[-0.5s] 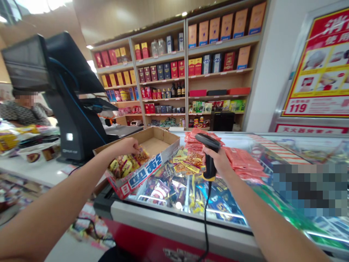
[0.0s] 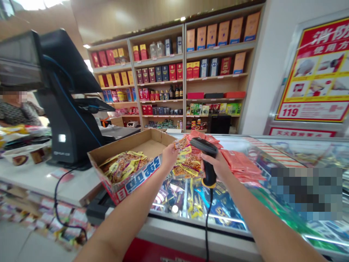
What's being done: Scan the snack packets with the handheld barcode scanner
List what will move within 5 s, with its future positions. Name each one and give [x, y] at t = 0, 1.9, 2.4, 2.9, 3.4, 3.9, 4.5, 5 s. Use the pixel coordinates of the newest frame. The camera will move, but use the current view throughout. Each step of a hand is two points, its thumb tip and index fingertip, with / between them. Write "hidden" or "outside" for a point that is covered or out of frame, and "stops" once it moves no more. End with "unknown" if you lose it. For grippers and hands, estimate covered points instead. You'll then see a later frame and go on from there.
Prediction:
black handheld barcode scanner: [207, 158] [205, 159] [205, 159] [205, 159] [203, 165] [203, 167] [205, 161] [205, 160]
yellow-edged snack packet: [182, 148] [182, 160] hidden hidden hidden hidden hidden hidden
yellow-edged snack packet: hidden hidden [121, 163] [171, 141] [174, 148] [174, 146] [176, 149] [181, 152]
left hand: [178, 150]/[180, 148] [139, 157]/[146, 155] [124, 158]/[125, 156] [170, 141]/[168, 140] [171, 148]/[170, 147] [171, 148]/[170, 147] [174, 153]/[176, 152] [168, 151]/[169, 152]
right hand: [200, 155]/[200, 158] [197, 155]/[199, 161] [197, 155]/[199, 161] [197, 155]/[199, 160] [192, 164]/[192, 164] [193, 165]/[192, 165] [197, 156]/[199, 161] [196, 156]/[200, 161]

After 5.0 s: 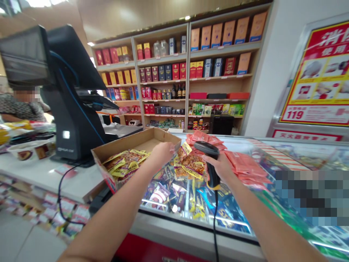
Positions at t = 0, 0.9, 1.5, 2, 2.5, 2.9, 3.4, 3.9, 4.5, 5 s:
black handheld barcode scanner: [210, 161] [209, 161] [209, 161] [203, 169] [203, 173] [203, 173] [218, 155] [217, 156] [215, 156] [213, 157]
yellow-edged snack packet: hidden [156, 151] [182, 148] [168, 150] [169, 151] [169, 151] [189, 153] [193, 161] stops
yellow-edged snack packet: hidden hidden hidden hidden hidden hidden hidden hidden [134, 161] [155, 138]
left hand: [172, 150]/[173, 152] [153, 152]/[153, 150] [180, 147]/[180, 149] [176, 152]/[174, 153] [177, 153]/[178, 151] [178, 153]/[177, 152] [186, 151]/[184, 153] [172, 146]/[171, 145] [128, 173]/[133, 168] [158, 139]/[155, 138]
right hand: [201, 156]/[204, 162] [201, 157]/[203, 162] [201, 157]/[204, 162] [195, 168]/[197, 168] [193, 169]/[193, 167] [193, 169]/[194, 169] [212, 149]/[211, 153] unknown

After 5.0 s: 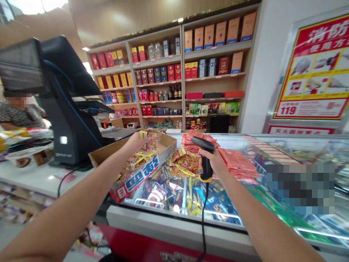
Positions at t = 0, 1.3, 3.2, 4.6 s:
black handheld barcode scanner: [205, 155] [199, 165] [203, 158] [202, 162]
yellow-edged snack packet: [149, 140] [172, 153] [185, 159] hidden
yellow-edged snack packet: hidden hidden [154, 150] [176, 152]
left hand: [153, 140]/[150, 139] [178, 153]/[173, 150] [159, 141]/[154, 141] [180, 152]/[177, 152]
right hand: [199, 150]/[200, 153] [192, 159]/[193, 164] [196, 152]/[198, 157] [194, 154]/[196, 160]

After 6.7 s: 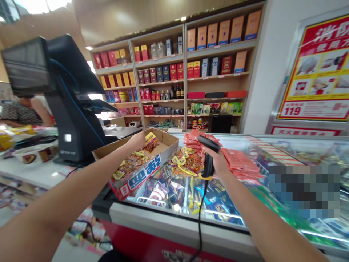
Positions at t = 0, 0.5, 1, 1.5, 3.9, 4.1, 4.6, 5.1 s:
black handheld barcode scanner: [209, 154] [207, 156] [205, 159] [205, 159] [207, 156] [206, 156] [204, 161] [202, 164]
yellow-edged snack packet: [150, 142] [173, 141] [178, 146] [179, 147] [187, 159] hidden hidden hidden
yellow-edged snack packet: hidden hidden hidden hidden [142, 146] [158, 133] [176, 144] [175, 145]
left hand: [147, 142]/[145, 140] [173, 146]/[171, 143] [178, 147]/[178, 146] [179, 148]/[179, 148] [143, 146]/[142, 144] [159, 137]/[158, 134] [176, 146]/[175, 144] [176, 147]/[174, 145]
right hand: [204, 148]/[204, 152] [202, 149]/[202, 154] [199, 152]/[198, 158] [199, 151]/[200, 158] [200, 150]/[201, 154] [201, 150]/[201, 155] [194, 158]/[198, 163] [193, 161]/[193, 162]

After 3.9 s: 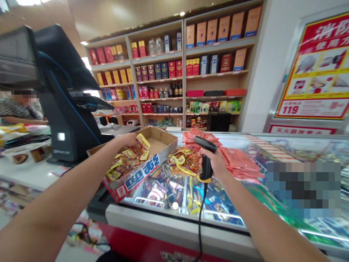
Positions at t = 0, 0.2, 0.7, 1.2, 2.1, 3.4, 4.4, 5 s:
black handheld barcode scanner: [206, 155] [206, 155] [204, 160] [202, 163] [211, 151] [207, 153] [207, 154] [202, 163]
yellow-edged snack packet: [139, 145] [156, 132] [175, 143] [174, 144] [189, 143] [189, 155] hidden hidden
yellow-edged snack packet: hidden [141, 156] [141, 156] [141, 156] [141, 156] [141, 157] [177, 137] [174, 143]
left hand: [140, 145]/[139, 143] [156, 136]/[156, 133] [175, 145]/[174, 143] [174, 146]/[173, 144] [190, 144]/[189, 146] [139, 159]/[140, 150] [169, 143]/[171, 141] [168, 150]/[172, 148]
right hand: [200, 149]/[201, 154] [200, 149]/[200, 154] [193, 158]/[197, 162] [192, 160]/[192, 162] [205, 146]/[205, 151] [201, 148]/[202, 153] [201, 148]/[202, 153] [192, 158]/[193, 159]

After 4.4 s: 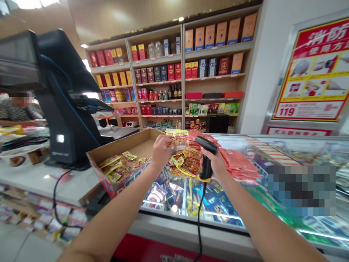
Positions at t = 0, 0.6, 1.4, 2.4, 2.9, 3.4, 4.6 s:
black handheld barcode scanner: [207, 155] [202, 164] [202, 164] [213, 151] [211, 152] [210, 152] [202, 163]
yellow-edged snack packet: [177, 139] [174, 144] [174, 145] [191, 151] [190, 155] [190, 155] hidden
left hand: [169, 145]/[171, 143] [168, 151]/[172, 150] [168, 152]/[172, 151] [182, 149]/[190, 151] unknown
right hand: [201, 150]/[201, 154] [192, 159]/[193, 161] [193, 160]/[196, 163] [209, 145]/[209, 149] [206, 147]/[205, 151] [204, 148]/[204, 151] [193, 161]/[193, 162]

